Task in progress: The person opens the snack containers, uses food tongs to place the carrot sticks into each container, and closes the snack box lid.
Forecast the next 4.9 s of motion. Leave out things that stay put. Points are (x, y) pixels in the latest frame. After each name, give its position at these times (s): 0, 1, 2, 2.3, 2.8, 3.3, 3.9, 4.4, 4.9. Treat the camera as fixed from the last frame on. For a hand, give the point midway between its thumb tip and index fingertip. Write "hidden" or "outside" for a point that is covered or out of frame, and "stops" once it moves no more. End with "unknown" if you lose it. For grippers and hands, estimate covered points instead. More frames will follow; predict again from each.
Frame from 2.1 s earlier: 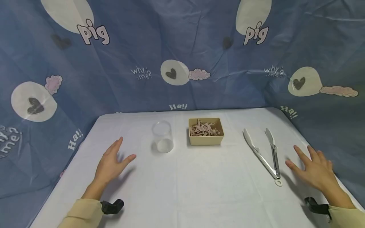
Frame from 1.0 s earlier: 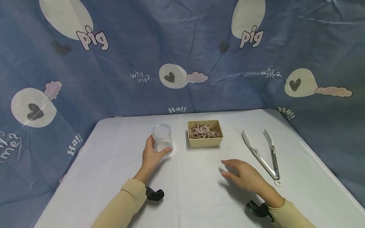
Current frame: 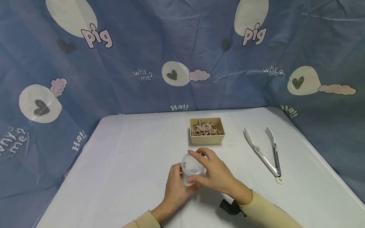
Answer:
clear plastic jar: (193, 172) (196, 179) (194, 173) (193, 173) (193, 173) (193, 173) (194, 173) (174, 159) (171, 159)
round clear plastic lid: (193, 164) (198, 168) (196, 164) (194, 163) (194, 163) (195, 164) (196, 164) (218, 166) (225, 178)
left hand: (190, 174) (195, 178) (192, 173) (191, 172) (190, 172) (192, 173) (192, 173) (170, 161) (168, 160)
right hand: (185, 165) (191, 172) (189, 163) (189, 163) (188, 163) (186, 165) (184, 165) (207, 162) (222, 183)

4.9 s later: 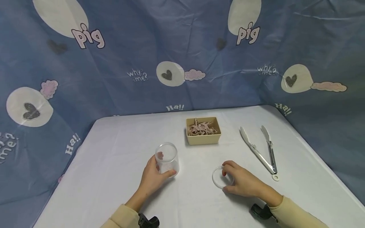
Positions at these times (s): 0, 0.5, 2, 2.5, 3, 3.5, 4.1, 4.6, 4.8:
clear plastic jar: (168, 160) (166, 166) (177, 151) (179, 150) stops
metal tongs with white tips: (263, 152) (262, 151) (221, 128) (221, 126) (224, 124) (225, 123) (225, 123) (226, 122) (222, 123)
bunch of pinkish-brown dried strips: hidden hidden hidden hidden hidden (196, 122) (197, 119) (195, 113) (189, 112)
left hand: (164, 161) (163, 167) (173, 152) (175, 151) stops
right hand: (219, 182) (254, 147) (221, 133) (219, 131) (222, 128) (221, 125) (223, 125) (223, 123) (219, 123)

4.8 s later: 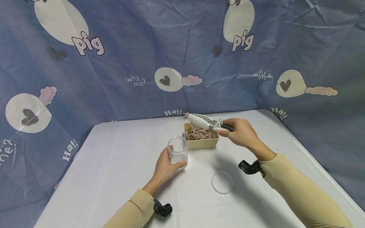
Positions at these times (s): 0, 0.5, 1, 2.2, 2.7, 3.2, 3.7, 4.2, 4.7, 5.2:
metal tongs with white tips: (219, 126) (209, 129) (205, 137) (208, 141) (208, 142) (208, 142) (217, 133) (216, 132) (214, 131) (210, 132)
bunch of pinkish-brown dried strips: (186, 117) (175, 123) (171, 136) (178, 150) (178, 158) stops
right hand: (217, 127) (208, 131) (203, 139) (207, 143) (207, 143) (209, 143) (215, 134) (215, 133) (213, 137) (207, 135)

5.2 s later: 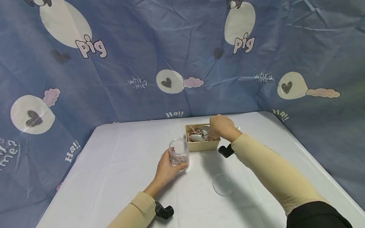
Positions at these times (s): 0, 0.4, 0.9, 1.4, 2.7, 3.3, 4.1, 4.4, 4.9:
metal tongs with white tips: (212, 134) (216, 131) (223, 131) (227, 130) (224, 128) (217, 132) (211, 140) (211, 142) (211, 143)
bunch of pinkish-brown dried strips: hidden hidden (197, 129) (199, 127) (190, 118) (181, 121) (174, 133) (173, 136) (175, 140)
right hand: (208, 136) (215, 135) (219, 134) (225, 132) (224, 130) (217, 134) (210, 142) (209, 144) (210, 145)

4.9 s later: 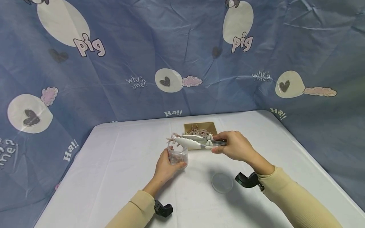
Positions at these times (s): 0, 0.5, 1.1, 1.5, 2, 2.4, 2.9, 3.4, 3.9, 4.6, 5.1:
metal tongs with white tips: (209, 142) (209, 142) (211, 142) (210, 141) (207, 139) (205, 140) (213, 132) (219, 132) (214, 130) (214, 129) (217, 127)
bunch of pinkish-brown dried strips: (173, 139) (174, 140) (175, 145) (175, 150) hidden hidden hidden hidden hidden hidden hidden
right hand: (208, 144) (208, 143) (211, 143) (209, 143) (201, 141) (198, 142) (211, 133) (219, 138) (213, 134) (214, 133) (214, 130)

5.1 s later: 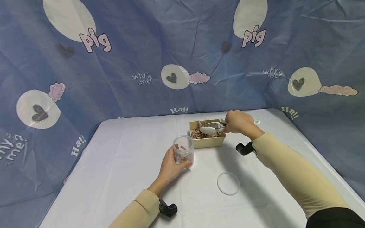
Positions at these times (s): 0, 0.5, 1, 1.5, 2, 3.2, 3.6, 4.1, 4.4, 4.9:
metal tongs with white tips: (224, 127) (230, 125) (234, 124) (235, 124) (233, 123) (219, 134) (215, 140) (214, 141) stops
bunch of pinkish-brown dried strips: (200, 127) (201, 121) (205, 114) (204, 111) (201, 111) (184, 125) (181, 132) (180, 136) (180, 138) (180, 150)
right hand: (221, 129) (226, 127) (232, 125) (233, 126) (231, 126) (219, 136) (215, 141) (213, 143) stops

